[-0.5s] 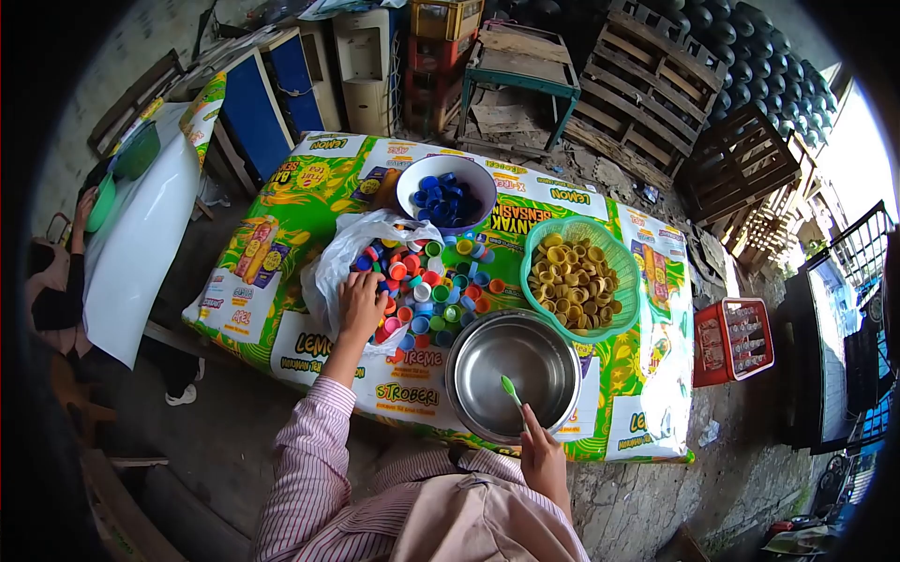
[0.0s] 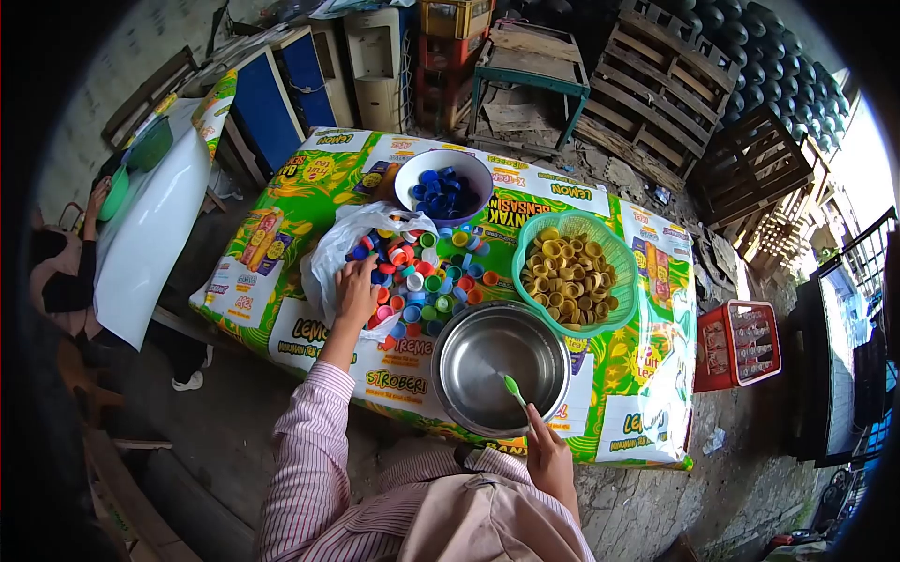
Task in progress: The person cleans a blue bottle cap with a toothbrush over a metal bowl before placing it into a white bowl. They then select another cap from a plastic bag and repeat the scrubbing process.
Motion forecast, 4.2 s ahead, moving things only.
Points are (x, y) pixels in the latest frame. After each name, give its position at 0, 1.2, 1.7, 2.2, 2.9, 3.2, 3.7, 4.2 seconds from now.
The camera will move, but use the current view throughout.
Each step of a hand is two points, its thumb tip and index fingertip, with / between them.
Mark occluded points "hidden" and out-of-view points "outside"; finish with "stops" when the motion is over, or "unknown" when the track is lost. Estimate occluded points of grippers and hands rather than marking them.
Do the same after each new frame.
green toothbrush: (519, 398) (569, 394) (564, 389) (539, 381) (544, 373) (544, 380) (544, 376) (534, 384)
blue bottle cap: hidden (496, 369) (509, 365) (509, 374) stops
left hand: (378, 285)/(375, 258) (491, 378)/(501, 363) (508, 378)/(505, 357) (514, 387)/(502, 367) (516, 392)/(499, 374) (515, 388)/(496, 371) (509, 382)/(505, 367) (491, 375)/(506, 366)
right hand: (530, 437)/(532, 405) (577, 429)/(583, 399) (574, 426)/(576, 395) (551, 420)/(553, 387) (552, 411)/(556, 380) (553, 418)/(558, 386) (552, 417)/(557, 384) (546, 422)/(549, 389)

